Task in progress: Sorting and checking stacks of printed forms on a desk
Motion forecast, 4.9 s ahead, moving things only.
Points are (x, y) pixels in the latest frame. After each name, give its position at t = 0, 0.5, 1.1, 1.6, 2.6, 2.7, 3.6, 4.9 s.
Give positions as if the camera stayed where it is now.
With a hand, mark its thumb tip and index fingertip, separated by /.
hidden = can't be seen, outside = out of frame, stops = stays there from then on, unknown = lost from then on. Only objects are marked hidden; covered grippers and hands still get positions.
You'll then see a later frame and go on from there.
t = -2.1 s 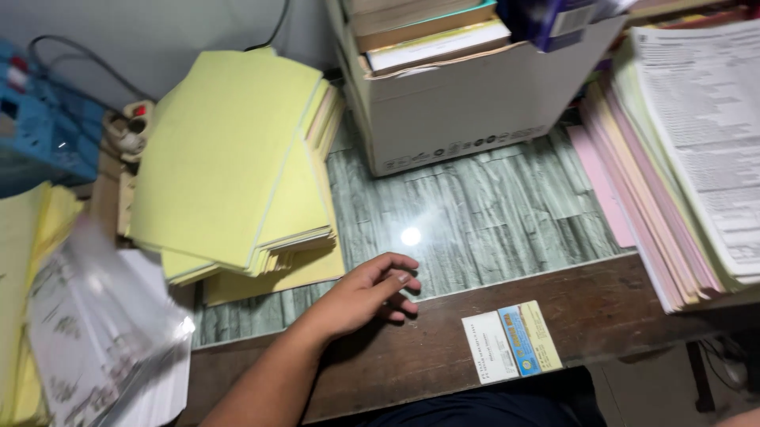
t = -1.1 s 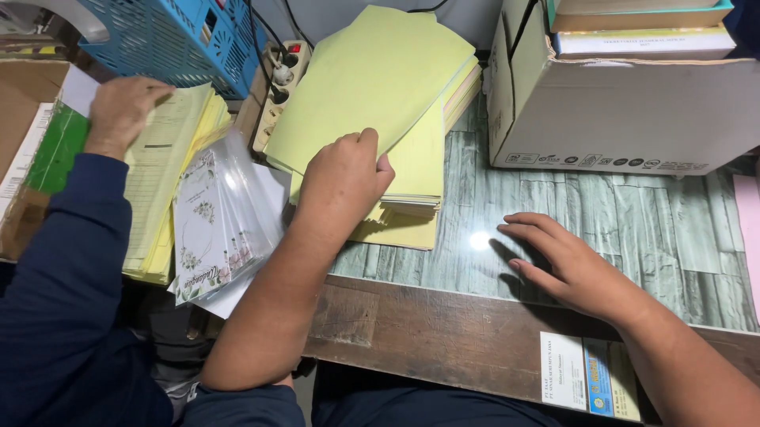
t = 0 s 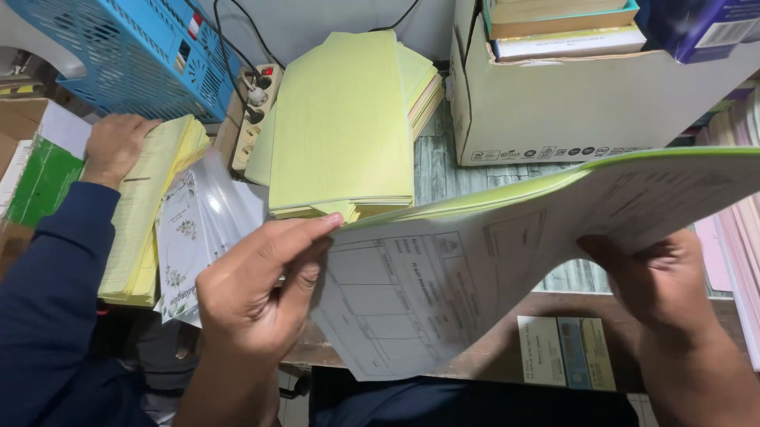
bundle of pale green printed forms: (475, 255) (570, 275) (557, 262) (511, 287) (534, 288) (529, 287) (557, 268) (519, 273)
left hand: (320, 256)/(331, 226) (427, 280)/(429, 262) (414, 267)/(408, 248) (419, 281)/(419, 241) (432, 295)/(437, 259) (434, 287)/(439, 255) (422, 270)/(424, 252) (421, 277)/(419, 234)
right hand: (586, 245)/(588, 222) (618, 301)/(633, 285) (619, 300)/(634, 294) (602, 345)/(599, 284) (617, 335)/(625, 288) (622, 329)/(627, 293) (653, 335)/(682, 308) (613, 333)/(632, 280)

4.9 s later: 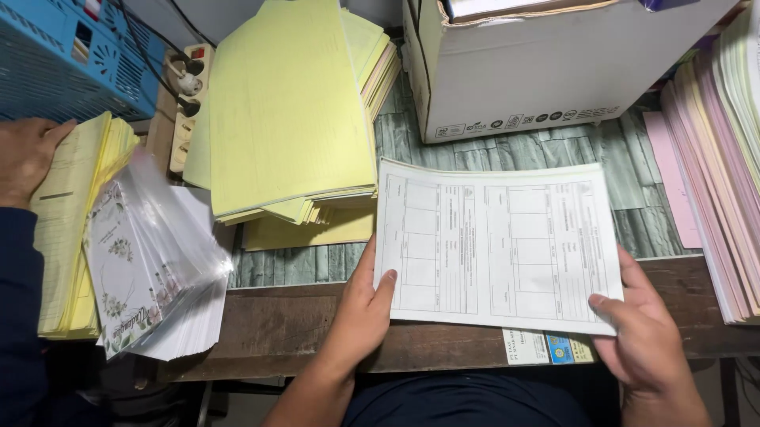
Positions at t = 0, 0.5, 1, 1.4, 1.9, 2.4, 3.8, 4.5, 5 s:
bundle of pale green printed forms: (494, 249) (480, 254) (505, 261) (481, 265) (499, 257) (503, 251) (550, 205) (536, 222) (588, 194)
left hand: (392, 269)/(386, 222) (398, 284)/(393, 238) (406, 285)/(401, 245) (403, 284)/(416, 234) (396, 278)/(392, 228) (392, 277)/(400, 235) (394, 229)/(388, 201) (417, 277)/(409, 250) (396, 284)/(413, 220)
right hand: (591, 301)/(606, 244) (575, 327)/(582, 260) (612, 298)/(607, 254) (573, 334)/(559, 257) (583, 310)/(596, 249) (584, 301)/(595, 250) (622, 237)/(643, 218) (728, 295)/(617, 205) (623, 257)/(651, 199)

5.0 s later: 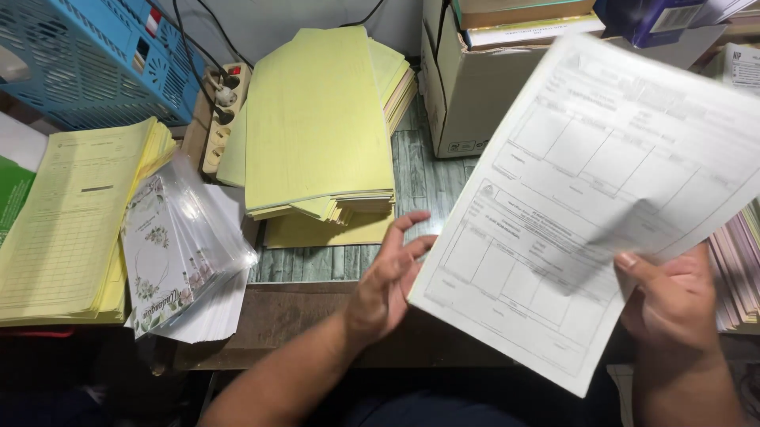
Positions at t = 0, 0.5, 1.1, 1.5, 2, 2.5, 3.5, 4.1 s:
bundle of pale green printed forms: (588, 202) (594, 124) (562, 132) (539, 156) (516, 245) stops
bundle of white and yellow printed forms: (318, 116) (318, 116) (318, 116) (318, 116) (318, 116) (317, 113) (318, 103) (322, 100)
left hand: (419, 266)/(431, 218) (459, 183)/(454, 146) (447, 207)/(441, 186) (442, 245)/(447, 214) (338, 178)/(342, 159) (335, 194)/(331, 157) (322, 170)/(322, 151) (303, 165)/(318, 142)
right hand: (620, 258)/(644, 207) (604, 190)/(630, 150) (588, 202)/(599, 181) (568, 232)/(566, 208) (569, 266)/(567, 237) stops

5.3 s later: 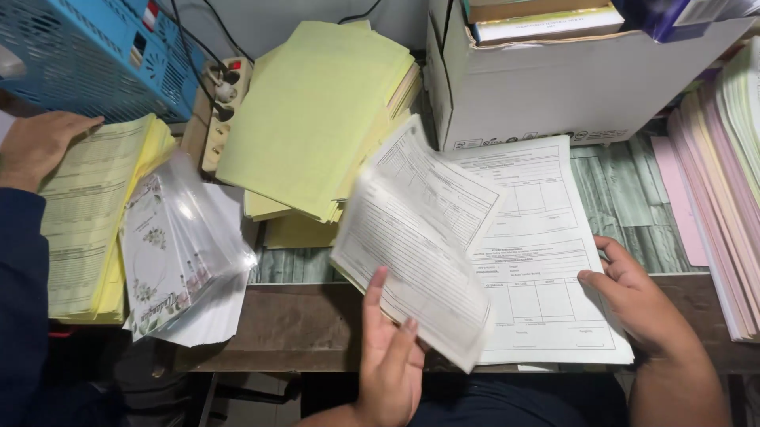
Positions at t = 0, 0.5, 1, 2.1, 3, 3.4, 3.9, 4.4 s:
bundle of pale green printed forms: (540, 249) (554, 250) (570, 211) (517, 275) (565, 185) (549, 179) (569, 162) (542, 197)
bundle of white and yellow printed forms: (416, 243) (441, 260) (503, 277) (515, 291) (565, 198) (549, 187) (569, 169) (541, 203)
left hand: (410, 322)/(381, 266) (475, 424)/(432, 319) (81, 156)/(115, 138) (404, 289)/(376, 238) (440, 253)/(443, 258) (434, 230)/(441, 218) (431, 252)/(419, 210) (394, 249)/(388, 246)
right hand: (582, 273)/(575, 245) (582, 269)/(572, 245) (570, 270)/(603, 233) (566, 303)/(569, 263) (585, 270)/(622, 228) (586, 241)/(607, 214) (612, 222)/(642, 192) (648, 246)/(689, 208)

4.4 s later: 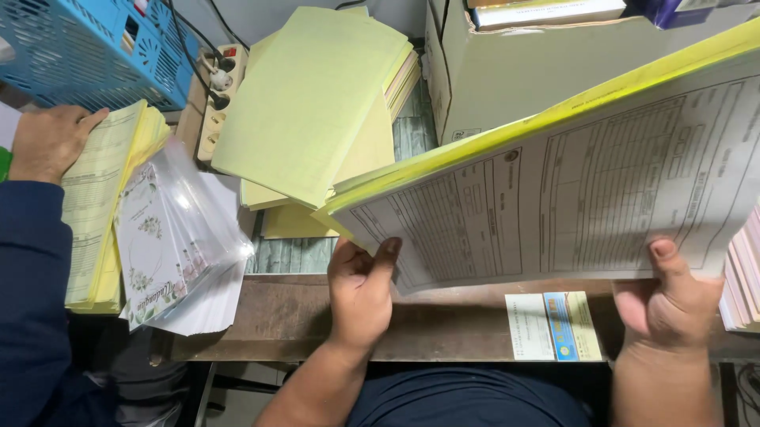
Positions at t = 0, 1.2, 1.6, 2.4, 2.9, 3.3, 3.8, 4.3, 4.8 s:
bundle of pale green printed forms: (546, 190) (551, 240) (554, 211) (560, 219) (533, 207) (507, 266) (537, 278) (501, 270) (509, 271)
bundle of white and yellow printed forms: (546, 196) (551, 242) (554, 217) (560, 222) (534, 213) (507, 272) (537, 281) (501, 276) (509, 274)
left hand: (395, 242)/(389, 239) (411, 235)/(376, 202) (407, 232)/(376, 198) (412, 242)/(393, 213) (422, 250)/(416, 225) (405, 263)/(400, 220) (431, 302)/(447, 246) (415, 282)/(416, 225) (420, 283)/(445, 237)
right hand: (652, 241)/(695, 202) (639, 245)/(698, 230) (644, 239)/(657, 261) (619, 259)/(646, 232) (619, 274)/(640, 240) (624, 275)/(614, 249) (613, 307)/(618, 258) (592, 331)/(606, 267) (585, 308)/(613, 241)

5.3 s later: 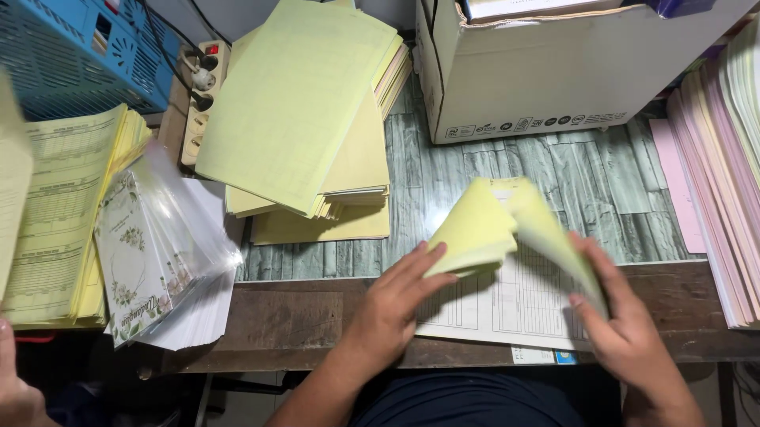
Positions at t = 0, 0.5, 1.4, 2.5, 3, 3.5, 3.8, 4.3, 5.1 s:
bundle of pale green printed forms: (511, 273) (496, 253) (528, 208) (535, 263) (511, 255) (508, 256) (490, 265) (519, 264) (511, 266)
bundle of white and yellow printed forms: (508, 276) (493, 257) (528, 215) (529, 269) (507, 261) (504, 262) (486, 268) (516, 268) (510, 274)
left hand: (413, 296)/(439, 262) (402, 262)/(396, 227) (401, 261)/(405, 232) (415, 309)/(438, 260) (411, 275)/(419, 248) (402, 265)/(408, 233) (416, 293)/(413, 239) (413, 294)/(423, 236) (414, 261)/(398, 229)
right hand: (579, 308)/(577, 248) (599, 282)/(615, 236) (612, 284)/(622, 282) (597, 303)/(609, 248) (612, 289)/(629, 242) (600, 296)/(601, 247) (578, 323)/(573, 252) (603, 300)/(621, 253) (596, 288)/(603, 245)

